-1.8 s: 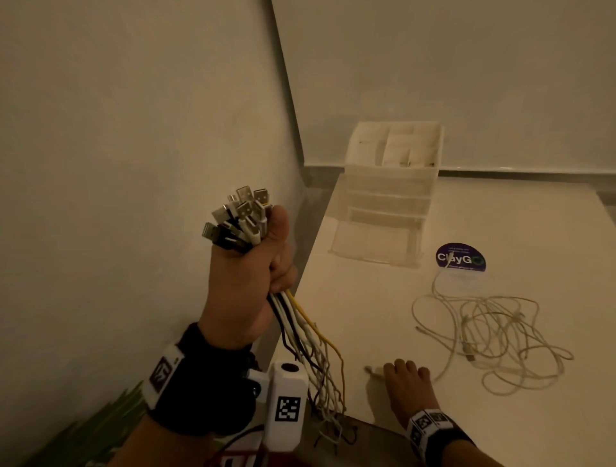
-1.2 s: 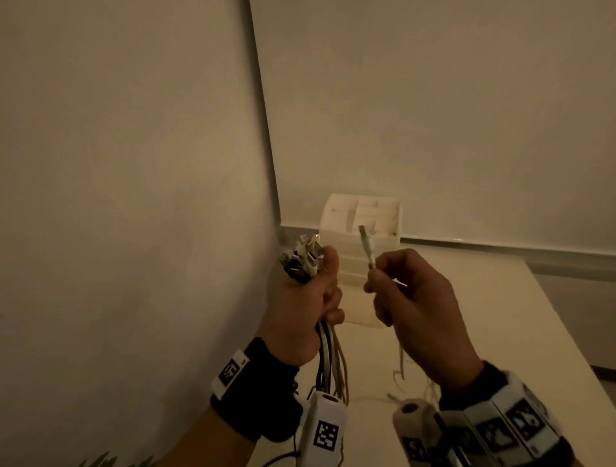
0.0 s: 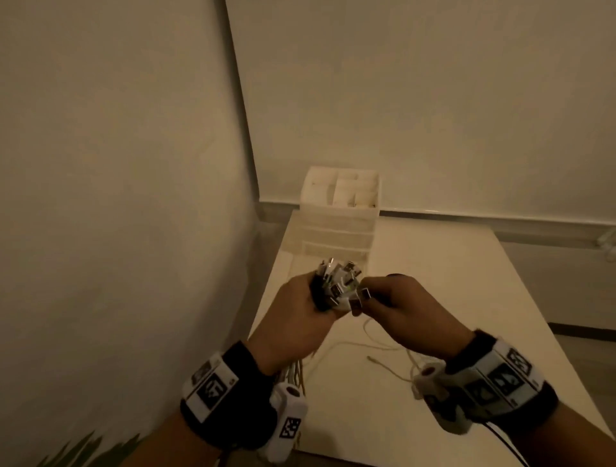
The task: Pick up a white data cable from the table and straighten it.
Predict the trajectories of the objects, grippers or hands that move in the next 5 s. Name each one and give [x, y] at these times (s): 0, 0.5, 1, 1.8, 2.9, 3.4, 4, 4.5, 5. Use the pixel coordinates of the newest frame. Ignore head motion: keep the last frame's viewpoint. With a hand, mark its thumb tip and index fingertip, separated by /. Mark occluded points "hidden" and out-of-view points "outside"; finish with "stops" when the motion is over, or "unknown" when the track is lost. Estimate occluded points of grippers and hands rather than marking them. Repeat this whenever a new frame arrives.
bundle of mixed data cables: [327, 294] [284, 309] [307, 270] [251, 311] [229, 327] [198, 345] [221, 399] [233, 384] [281, 383]
white data cable: [366, 332] [349, 294] [379, 281] [338, 291] [322, 329] [343, 442] hidden hidden hidden
left hand: [352, 301]/[355, 300] [289, 229]/[289, 247] [315, 267]/[318, 254] [246, 229]/[246, 236] [247, 249]/[248, 257] [217, 256]/[200, 277] [243, 288]/[220, 309] [249, 310]/[232, 327] [310, 310]/[291, 320]
right hand: [354, 296]/[357, 318] [372, 316]/[369, 341] [400, 281]/[401, 306] [384, 317]/[377, 335] [386, 401]/[382, 430] unknown

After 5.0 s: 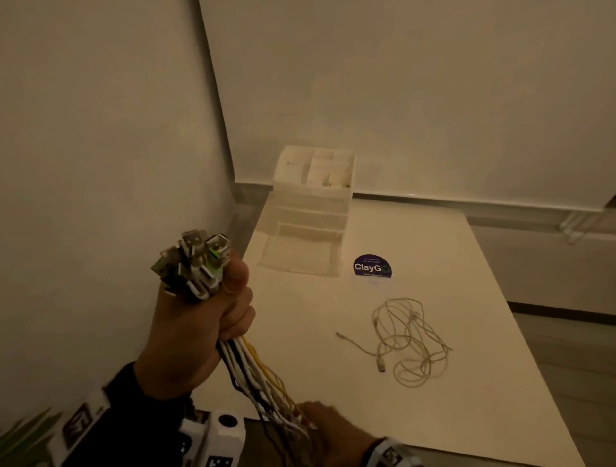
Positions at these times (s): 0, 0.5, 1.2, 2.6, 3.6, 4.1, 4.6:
bundle of mixed data cables: [236, 351] [247, 316] [238, 304] [285, 280] [201, 281] [291, 245] [253, 289]
thin white data cable: [399, 337] [399, 329] [386, 233] [302, 258] [309, 277] [322, 298] [315, 268]
left hand: [242, 271]/[231, 284] [253, 239]/[239, 258] [243, 234]/[241, 248] [276, 208]/[296, 231] [232, 211]/[210, 228] [321, 248]/[315, 244] [279, 231]/[278, 237]
right hand: [293, 449]/[289, 413] [381, 361]/[382, 362] [449, 164]/[443, 166] [292, 246]/[283, 235] [358, 287]/[356, 297] [312, 257]/[315, 263] [346, 272]/[344, 284]

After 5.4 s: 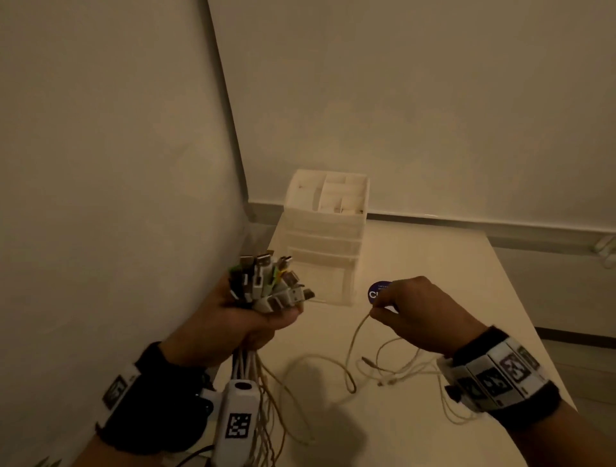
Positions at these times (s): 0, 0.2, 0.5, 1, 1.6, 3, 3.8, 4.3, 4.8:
bundle of mixed data cables: [246, 358] [247, 351] [326, 300] [276, 340] [271, 333] [214, 395] [230, 363] [283, 401] [301, 366]
thin white data cable: [348, 366] [356, 356] [355, 378] [356, 343] [342, 327] outside hidden hidden hidden
left hand: [294, 311]/[295, 299] [301, 285]/[298, 278] [347, 307]/[349, 287] [296, 271]/[297, 266] [292, 268]/[294, 267] [256, 301]/[232, 319] [234, 270]/[175, 301] [323, 333]/[292, 360] [331, 293]/[323, 288]
right hand: [370, 305]/[370, 307] [373, 302]/[371, 301] [354, 300]/[351, 301] [392, 328]/[384, 332] [434, 326]/[430, 311] outside/[356, 451] outside outside [408, 365]/[390, 337]

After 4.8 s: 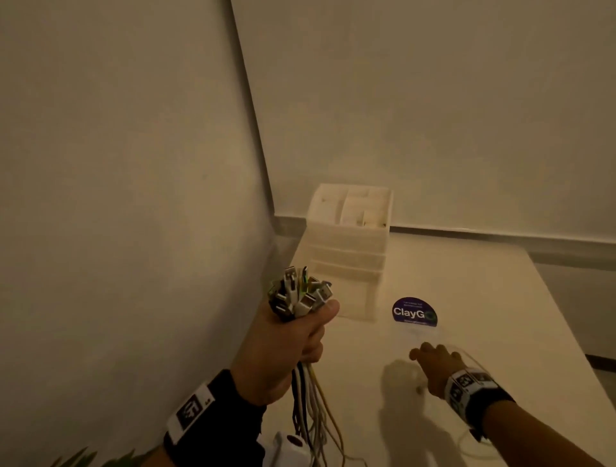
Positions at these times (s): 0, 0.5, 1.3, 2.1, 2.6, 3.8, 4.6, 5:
bundle of mixed data cables: [305, 380] [295, 333] [318, 358] [236, 344] [294, 415] [224, 353] [289, 431] [284, 399]
thin white data cable: [467, 371] [424, 360] [348, 420] [324, 407] outside [315, 428] outside [393, 428]
left hand: [337, 308]/[330, 303] [320, 268]/[297, 279] [359, 279]/[362, 275] [228, 223]/[208, 256] [360, 351]/[356, 362] [260, 268]/[250, 262] [343, 353]/[351, 352] [322, 317]/[324, 325]
right hand: [430, 388]/[411, 356] [416, 357]/[418, 362] [346, 285]/[348, 293] [395, 424]/[383, 439] [357, 356]/[355, 373] [417, 445]/outside [360, 372]/[351, 408] outside

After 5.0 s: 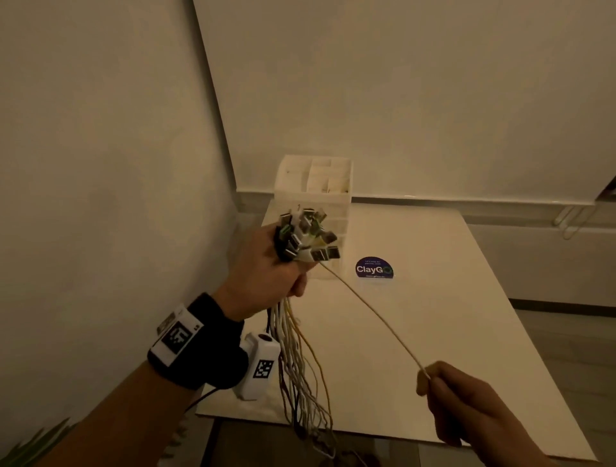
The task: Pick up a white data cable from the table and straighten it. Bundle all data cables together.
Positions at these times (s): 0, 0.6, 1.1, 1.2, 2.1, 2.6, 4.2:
bundle of mixed data cables: [285, 318] [256, 317] [230, 325] [227, 322] [236, 298] [216, 250] [305, 317]
thin white data cable: [377, 316] [312, 415] hidden hidden hidden hidden hidden
left hand: [312, 249]/[314, 255] [296, 227]/[286, 236] [256, 232]/[231, 248] [243, 229]/[220, 244] [272, 171]/[232, 191] [201, 90]/[164, 122] [296, 261]/[316, 242]
right hand: [423, 377]/[421, 400] [412, 458]/[418, 369] [217, 373]/[248, 393] [219, 375]/[245, 392] [318, 398]/[317, 316] [230, 353]/[263, 365] unknown

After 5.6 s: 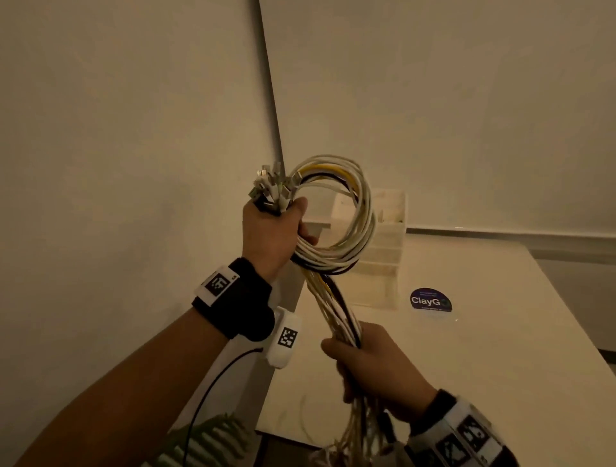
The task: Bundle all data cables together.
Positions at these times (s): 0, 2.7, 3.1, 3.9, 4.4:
bundle of mixed data cables: [322, 246] [356, 256] [342, 252] [371, 299] [380, 319]
left hand: [303, 199]/[302, 206] [350, 257]/[351, 238] [327, 252]/[307, 238] [366, 296]/[372, 296] [378, 374]/[381, 340]
right hand: [324, 341]/[334, 350] [353, 327]/[338, 282] [349, 341]/[358, 345] [392, 295]/[419, 259] [375, 286]/[381, 257]

